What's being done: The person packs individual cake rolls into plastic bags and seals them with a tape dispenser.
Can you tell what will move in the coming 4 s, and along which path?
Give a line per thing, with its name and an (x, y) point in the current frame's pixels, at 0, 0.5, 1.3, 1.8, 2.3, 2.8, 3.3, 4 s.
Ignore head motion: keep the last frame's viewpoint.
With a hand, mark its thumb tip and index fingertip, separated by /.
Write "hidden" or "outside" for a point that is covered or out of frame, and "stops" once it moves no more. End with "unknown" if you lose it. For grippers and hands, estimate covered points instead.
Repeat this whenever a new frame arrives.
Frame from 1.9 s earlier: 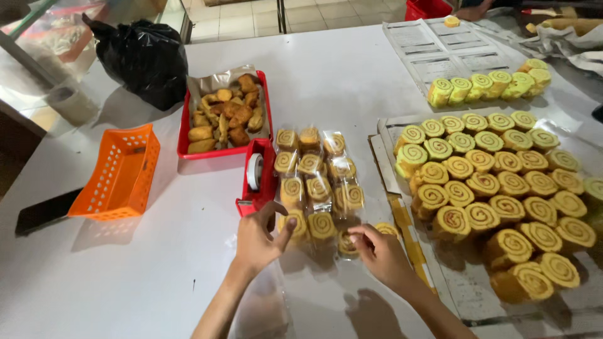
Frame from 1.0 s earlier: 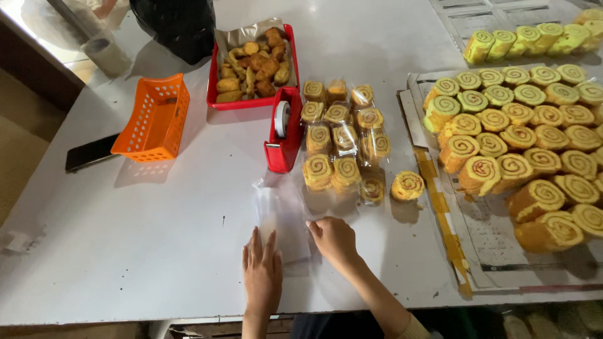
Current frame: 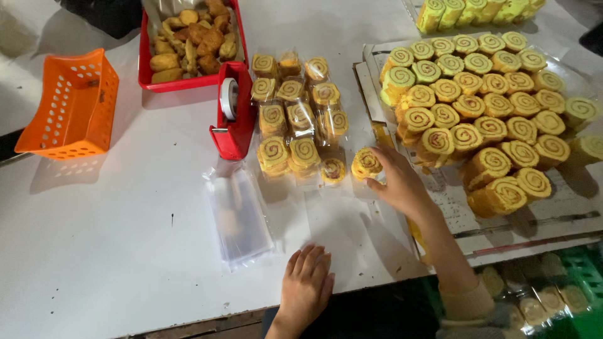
yellow swirl cake roll slice: (367, 161) (366, 160) (328, 230) (329, 230) (330, 231) (328, 234) (326, 233) hidden
left hand: (330, 273)/(329, 257) (327, 271)/(328, 259) (322, 267)/(320, 271) (320, 255)/(322, 247) (320, 241)/(320, 229) (316, 235)/(309, 222) (313, 218)/(311, 209) (322, 228)/(326, 227)
right hand: (367, 180)/(370, 147) (364, 175)/(363, 147) (335, 247)/(328, 219) (345, 266)/(344, 234) (347, 232)/(347, 225) (341, 227)/(349, 211) (322, 258)/(321, 238) (330, 256)/(324, 240)

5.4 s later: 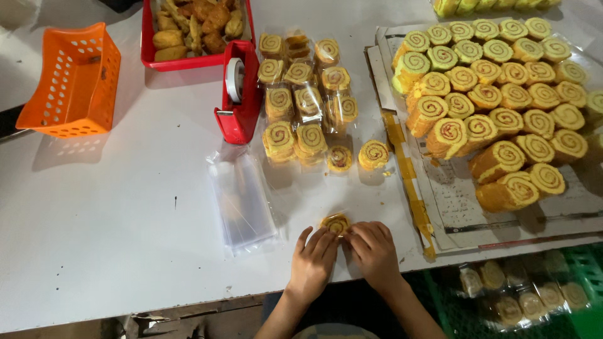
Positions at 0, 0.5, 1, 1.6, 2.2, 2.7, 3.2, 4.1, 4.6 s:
clear plastic wrapper: (335, 226) (335, 223) (332, 216) (332, 214) (330, 216) (334, 216) (332, 220) hidden hidden
left hand: (331, 245)/(337, 238) (329, 237)/(333, 234) (332, 231)/(332, 229) (330, 226)/(331, 224) (328, 232)/(335, 229) (329, 229)/(332, 221) (325, 236)/(333, 221) (323, 238)/(327, 229) (320, 239)/(323, 232)
right hand: (346, 236)/(347, 236) (335, 248)/(335, 238) (337, 248)/(332, 229) (336, 243)/(330, 222) (351, 230)/(342, 218) (346, 233)/(341, 225) (246, 132)/(246, 124) (219, 112)/(229, 119) (230, 120)/(228, 126)

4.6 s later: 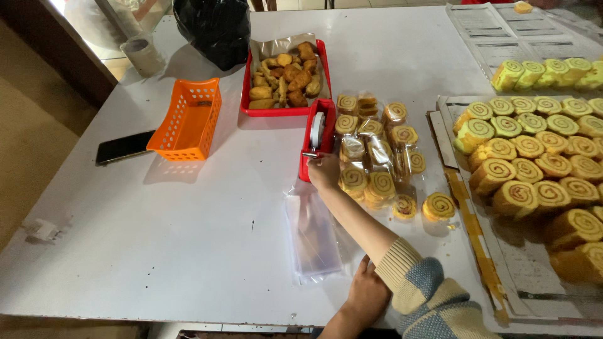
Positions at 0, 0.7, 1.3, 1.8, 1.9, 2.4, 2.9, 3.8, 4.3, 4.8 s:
yellow swirl cake roll slice: hidden (401, 266) (404, 262) (405, 261) (405, 263) (405, 265) (397, 263) (429, 208) (405, 202) (406, 205)
clear plastic wrapper: hidden (401, 266) (405, 261) (407, 258) (406, 261) (405, 265) (398, 262) (429, 208) (405, 202) (406, 205)
left hand: (385, 282)/(389, 275) (391, 280)/(399, 270) (401, 282)/(405, 269) (403, 277)/(401, 273) (403, 278)/(402, 273) (411, 285)/(401, 260) (401, 277)/(391, 253) (410, 243)/(400, 223) (352, 233)/(358, 222) (308, 252)/(306, 233)
right hand: (311, 161)/(309, 166) (365, 221)/(361, 223) (409, 277)/(408, 273) (409, 269)/(405, 266) (413, 268)/(406, 251) (419, 272)/(408, 252) (418, 268)/(421, 242) (435, 211)/(444, 205) (423, 208)/(420, 200) (336, 233)/(346, 235)

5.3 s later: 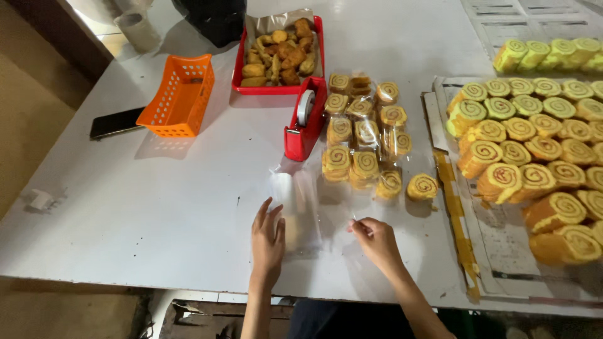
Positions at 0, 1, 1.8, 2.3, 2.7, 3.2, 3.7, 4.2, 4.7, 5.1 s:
yellow swirl cake roll slice: (422, 186) (422, 186) (422, 184) (423, 182) (381, 228) (377, 235) (377, 233) stops
clear plastic wrapper: (339, 218) (373, 249) (377, 238) (377, 238) (377, 238) (377, 238) (377, 234) (378, 233) (375, 230) (377, 227)
left hand: (279, 219)/(282, 207) (369, 281)/(368, 259) (370, 280)/(369, 258) (373, 286)/(372, 263) (370, 276)/(367, 250) (370, 264)/(368, 260) (374, 244)/(365, 225) (364, 235)/(360, 233) (362, 220)/(362, 204) (360, 216)/(366, 212)
right hand: (351, 223)/(348, 231) (387, 264)/(388, 256) (419, 197)/(423, 173) (421, 192)/(424, 170) (381, 247)/(377, 217) (388, 236)/(394, 239) (392, 236)/(393, 233) (395, 234)/(402, 220) (374, 253)/(374, 234) (379, 255)/(373, 236)

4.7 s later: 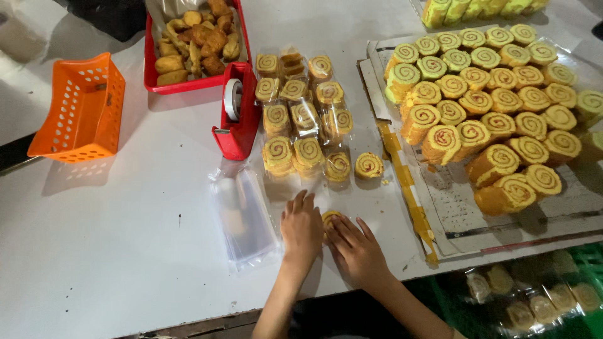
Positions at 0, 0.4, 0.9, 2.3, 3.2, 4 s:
left hand: (315, 211)/(312, 195) (313, 207)/(319, 201) (327, 226)/(332, 219) (334, 241)/(333, 231) (336, 244)/(333, 229) (327, 237)/(330, 225)
right hand: (330, 245)/(327, 227) (337, 245)/(327, 227) (336, 248)/(328, 228) (342, 238)/(338, 234) (348, 236)/(338, 226) (341, 234)/(336, 228)

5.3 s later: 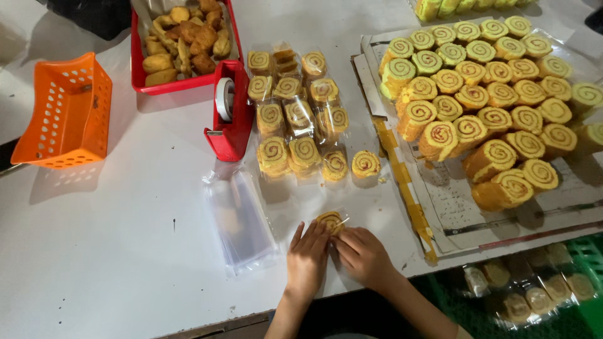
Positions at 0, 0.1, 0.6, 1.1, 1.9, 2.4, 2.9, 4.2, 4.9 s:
left hand: (325, 239)/(330, 228) (326, 239)/(328, 231) (322, 236)/(329, 232) (326, 238)/(330, 231) (333, 249)/(326, 228) (330, 249)/(326, 230) stops
right hand: (337, 246)/(333, 240) (336, 244)/(334, 239) (334, 251)/(330, 238) (336, 249)/(329, 228) (292, 200)/(285, 191) (235, 135)/(237, 136) (231, 140)/(231, 130) (234, 135)/(241, 136) (244, 141)/(254, 149)

